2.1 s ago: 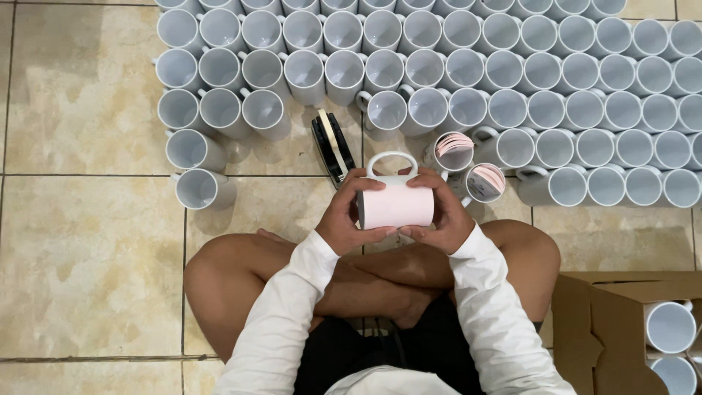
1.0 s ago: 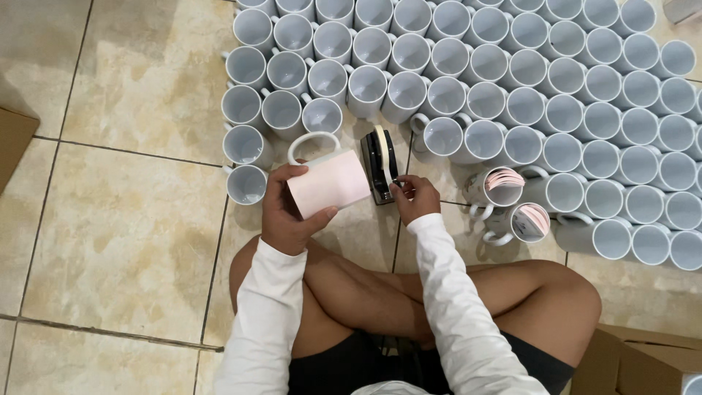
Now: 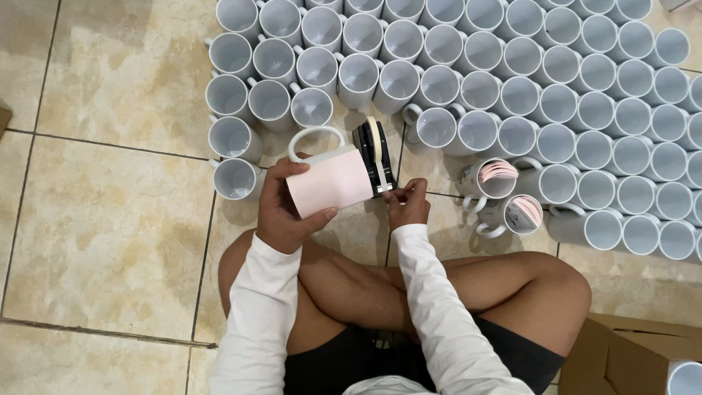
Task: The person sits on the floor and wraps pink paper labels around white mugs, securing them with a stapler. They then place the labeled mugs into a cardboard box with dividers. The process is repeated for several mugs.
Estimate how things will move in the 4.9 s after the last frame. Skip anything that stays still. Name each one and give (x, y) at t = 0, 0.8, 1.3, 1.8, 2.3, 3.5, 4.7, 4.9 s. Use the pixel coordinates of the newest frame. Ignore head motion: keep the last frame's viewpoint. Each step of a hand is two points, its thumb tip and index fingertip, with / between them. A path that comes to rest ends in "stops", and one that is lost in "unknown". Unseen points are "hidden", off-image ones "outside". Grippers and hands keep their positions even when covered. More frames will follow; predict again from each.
white ceramic mug: (328, 181) (347, 198) (354, 211) (356, 213) (358, 218) (334, 184) stops
pink paper label: (329, 184) (350, 203) (354, 219) (356, 223) (359, 228) (336, 187) stops
left hand: (333, 211)/(302, 172) (349, 230)/(325, 188) (363, 244)/(348, 203) (360, 246)/(351, 209) (360, 251)/(352, 214) (339, 215)/(310, 177) stops
right hand: (388, 194)/(407, 191) (403, 184)/(413, 175) (371, 194)/(371, 189) (360, 200)/(364, 177) (358, 207)/(366, 178) (384, 179)/(385, 179) (391, 190)/(414, 188) (369, 217)/(401, 212)

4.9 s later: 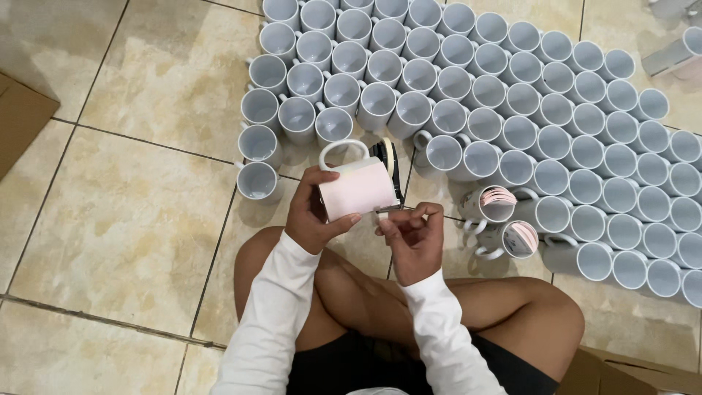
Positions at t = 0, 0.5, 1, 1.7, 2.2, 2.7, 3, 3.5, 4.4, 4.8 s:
white ceramic mug: (356, 188) (356, 190) (358, 191) (383, 192) (413, 220) (495, 257) (498, 255) (499, 251) (392, 230) (395, 224)
pink paper label: (358, 192) (359, 195) (359, 194) (388, 178) hidden hidden hidden hidden hidden hidden
pink paper label: hidden hidden hidden hidden hidden (524, 230) (522, 231) (538, 236) (393, 231) (396, 226)
left hand: (356, 218)/(333, 179) (358, 222)/(335, 184) (355, 220)/(334, 180) (381, 208)/(371, 199) (420, 232)/(416, 216) (499, 254)/(489, 248) (503, 251)/(491, 245) (502, 242)/(492, 240) (389, 226)/(389, 218) (399, 242)/(391, 217)
right hand: (383, 221)/(413, 218) (365, 214)/(400, 210) (367, 211)/(375, 206) (383, 215)/(394, 203) (436, 219)/(440, 222) (523, 248)/(532, 241) (528, 246)/(532, 243) (547, 241)/(551, 238) (402, 249)/(407, 220) (402, 249)/(413, 219)

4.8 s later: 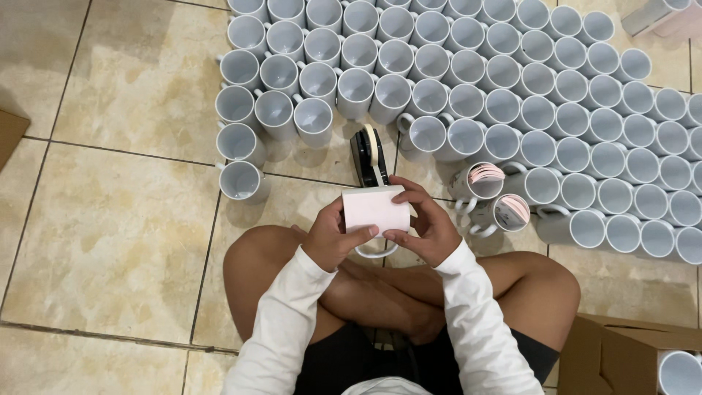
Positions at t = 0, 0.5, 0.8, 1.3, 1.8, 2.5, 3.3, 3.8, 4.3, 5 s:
white ceramic mug: (375, 212) (383, 214) (386, 214) (384, 216) (383, 219) (339, 191) (342, 191) (345, 192) (346, 195) (373, 218)
pink paper label: (376, 213) (385, 218) (390, 216) (388, 219) (386, 221) (340, 191) (343, 192) (346, 193) (347, 197) (377, 227)
left hand: (380, 229)/(371, 205) (366, 217)/(356, 213) (384, 249)/(361, 176) (383, 245)/(366, 193) (381, 249)/(368, 203) (346, 213)/(312, 181) (350, 215)/(316, 182) (352, 217)/(319, 185) (353, 221)/(322, 187) (381, 249)/(368, 211)
right hand: (384, 236)/(393, 204) (394, 239)/(408, 210) (398, 240)/(415, 207) (396, 242)/(411, 210) (395, 244)/(410, 210) (386, 187)/(395, 175) (386, 186)/(382, 183) (385, 200)/(400, 197) (389, 211)/(402, 205) (395, 205)/(395, 200)

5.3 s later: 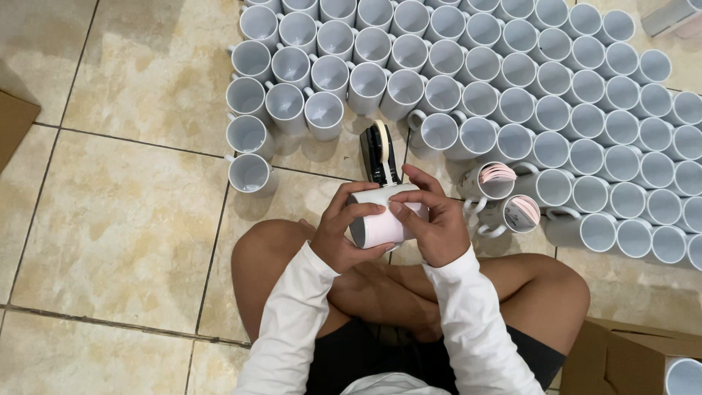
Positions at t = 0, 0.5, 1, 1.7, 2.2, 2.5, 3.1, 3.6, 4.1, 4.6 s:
white ceramic mug: (386, 215) (377, 217) (351, 191) (338, 190) (336, 189) (336, 189) (354, 189) (358, 188) (360, 192) (362, 195)
pink paper label: (387, 226) (378, 226) (352, 193) (339, 191) (337, 190) (337, 189) (355, 190) (361, 190) (364, 196) (365, 198)
left hand: (392, 246)/(382, 209) (382, 247)/(374, 214) (356, 215)/(325, 181) (342, 213)/(312, 178) (340, 211)/(310, 176) (341, 211)/(311, 176) (361, 215)/(329, 178) (364, 216)/(335, 182) stops
right hand: (391, 208)/(393, 199) (380, 198)/(399, 181) (415, 188)/(417, 168) (392, 182)/(392, 182) (396, 198)/(412, 190) (403, 206)/(414, 198) (370, 215)/(402, 212) (369, 208)/(404, 201) (376, 214)/(399, 196) (372, 210)/(400, 180)

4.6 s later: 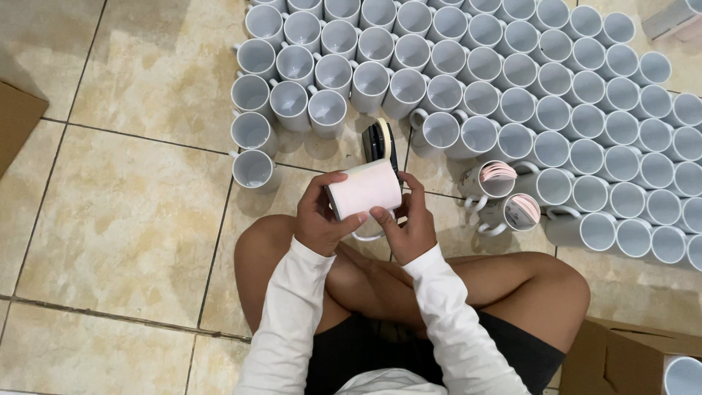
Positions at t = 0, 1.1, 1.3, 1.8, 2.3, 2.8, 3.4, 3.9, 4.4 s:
white ceramic mug: (364, 191) (395, 225) (402, 240) (497, 250) outside outside outside outside outside
pink paper label: (366, 194) (413, 232) hidden hidden hidden hidden hidden outside outside
left hand: (364, 215)/(339, 180) (402, 252)/(397, 192) (404, 268)/(411, 206) (495, 285)/(534, 223) outside outside outside outside outside
right hand: (373, 206)/(401, 177) (414, 230)/(400, 220) (405, 259)/(396, 246) (494, 284)/(491, 277) outside outside outside outside outside

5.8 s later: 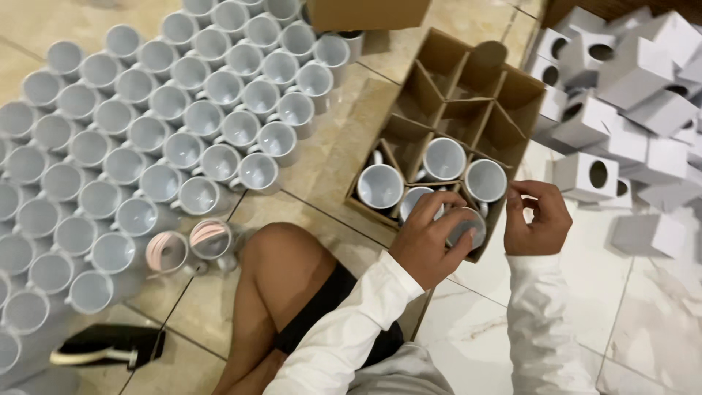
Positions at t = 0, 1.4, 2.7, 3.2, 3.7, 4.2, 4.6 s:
white ceramic mug: (98, 291) (94, 288) (147, 364) (145, 364) (144, 355) (142, 359) (134, 355)
pink paper label: hidden hidden hidden hidden (165, 248) (156, 246) (135, 319)
left hand: (468, 229)/(472, 218) (142, 296)/(130, 282) (141, 372)/(144, 362) (148, 357)/(155, 352) (152, 349)/(161, 348) (149, 352)/(158, 350) (127, 362)/(143, 337)
right hand: (512, 188)/(514, 184) (122, 294)/(112, 291) (161, 323)/(177, 309) (188, 259)/(187, 252) (179, 249)/(165, 246) (161, 237)/(160, 238) (134, 314)/(114, 317)

